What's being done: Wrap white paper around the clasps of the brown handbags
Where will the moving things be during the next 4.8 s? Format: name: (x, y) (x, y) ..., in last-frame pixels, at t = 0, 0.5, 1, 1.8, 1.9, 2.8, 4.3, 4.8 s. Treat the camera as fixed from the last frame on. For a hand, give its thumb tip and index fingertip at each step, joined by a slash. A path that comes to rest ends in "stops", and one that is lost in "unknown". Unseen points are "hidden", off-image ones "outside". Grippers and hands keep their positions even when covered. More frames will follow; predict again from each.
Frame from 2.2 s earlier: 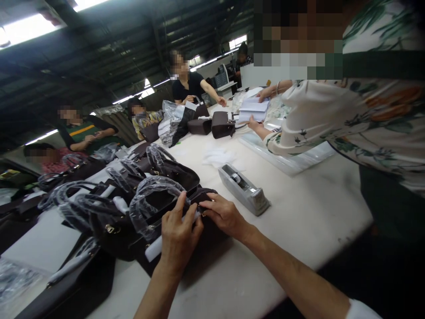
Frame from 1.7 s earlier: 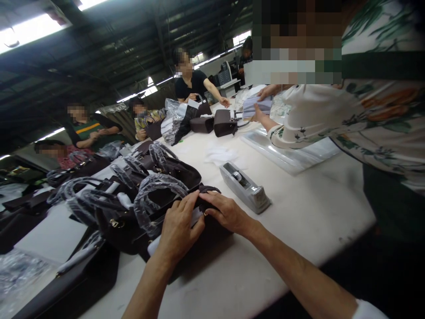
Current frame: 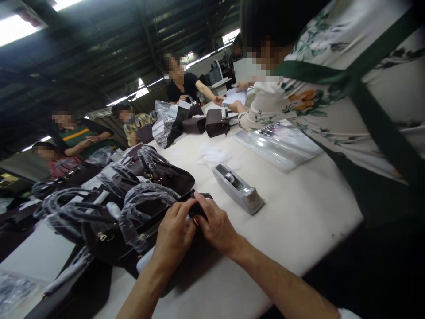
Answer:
brown handbag with wrapped handles: (177, 241) (178, 243) (163, 256) (151, 262) (151, 266) (146, 267) (147, 254) (149, 251)
left hand: (190, 219)/(196, 200) (196, 224)/(200, 202) (153, 296)/(132, 286) (136, 297)/(129, 272) (134, 298)/(129, 272) (136, 288)/(126, 269) (138, 274)/(129, 259) (141, 270)/(135, 254)
right hand: (200, 215)/(196, 192) (202, 220)/(196, 191) (195, 250)/(184, 241) (155, 279)/(148, 269) (156, 277)/(147, 270) (151, 269)/(141, 260) (154, 254)/(134, 232) (152, 252)/(133, 230)

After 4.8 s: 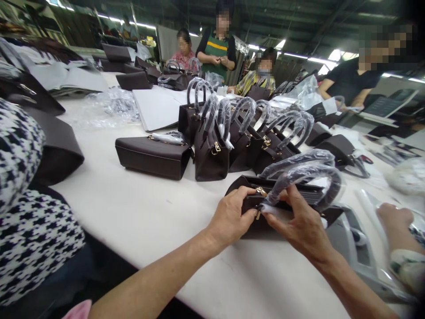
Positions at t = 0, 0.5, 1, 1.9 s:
left hand: (255, 212)/(260, 195) (255, 215)/(255, 197) (256, 217)/(254, 198) (270, 221)/(257, 188)
right hand: (269, 210)/(283, 177) (269, 210)/(276, 176) (266, 216)/(272, 180) (309, 240)/(335, 217)

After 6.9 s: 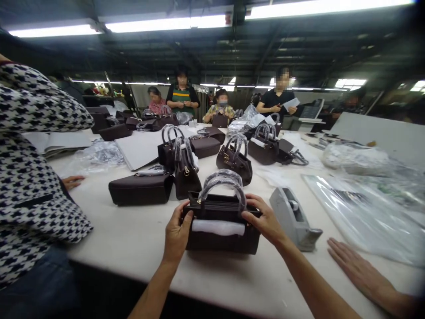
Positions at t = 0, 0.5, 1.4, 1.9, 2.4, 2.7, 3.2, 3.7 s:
brown handbag with wrapped handles: (222, 226) (223, 223) (227, 214) (227, 214) (226, 213) (227, 211) (225, 215) (218, 211)
left hand: (189, 213)/(186, 202) (251, 232)/(251, 222) (247, 214)/(250, 207) (247, 212)/(250, 205) (247, 210)/(251, 202) (245, 208)/(253, 197) (244, 210)/(255, 197) (236, 220)/(254, 205)
right hand: (243, 211)/(242, 204) (261, 227)/(260, 213) (257, 217)/(256, 206) (257, 214)/(256, 203) (256, 212)/(256, 201) (256, 211)/(260, 196) (256, 216)/(260, 195) (254, 217)/(257, 202)

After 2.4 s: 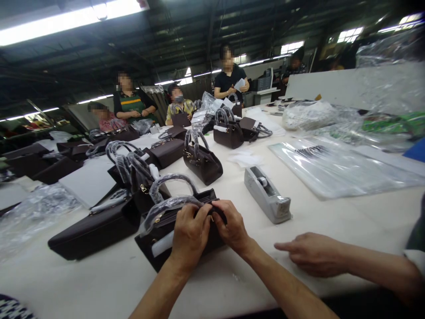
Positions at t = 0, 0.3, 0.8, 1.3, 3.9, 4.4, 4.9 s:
brown handbag with wrapped handles: (182, 232) (181, 230) (181, 234) (172, 233) (186, 212) (187, 218) (183, 218)
left hand: (206, 216)/(209, 205) (204, 215)/(208, 200) (203, 218)/(210, 199) (195, 235)/(206, 212) (164, 236)/(169, 230) (164, 239)/(165, 227) (166, 235)/(165, 224)
right hand: (217, 214)/(213, 203) (217, 214)/(214, 197) (218, 219)/(215, 195) (216, 221)/(214, 204) (175, 229)/(171, 226) (177, 230)/(174, 227) (177, 225)/(170, 224)

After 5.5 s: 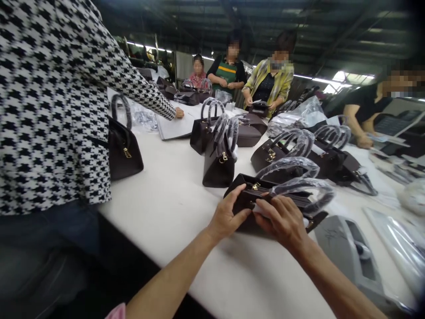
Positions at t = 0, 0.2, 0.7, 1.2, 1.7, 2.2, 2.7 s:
left hand: (249, 212)/(245, 187) (248, 209)/(257, 191) (249, 205)/(259, 190) (247, 204)/(256, 190) (248, 206)/(257, 191) (248, 203)/(254, 189) (256, 201)/(249, 183)
right hand: (258, 212)/(257, 204) (259, 211)/(257, 201) (260, 208)/(257, 199) (260, 206)/(256, 198) (259, 210)/(253, 200) (288, 217)/(286, 198) (305, 217)/(319, 202)

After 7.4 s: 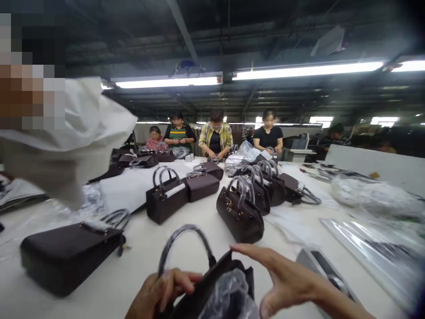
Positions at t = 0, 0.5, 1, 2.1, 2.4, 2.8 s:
brown handbag with wrapped handles: (212, 297) outside outside outside outside outside
left hand: (171, 269)/(181, 304) outside outside outside outside unknown
right hand: (261, 318)/(235, 246) outside/(254, 302) outside outside outside outside

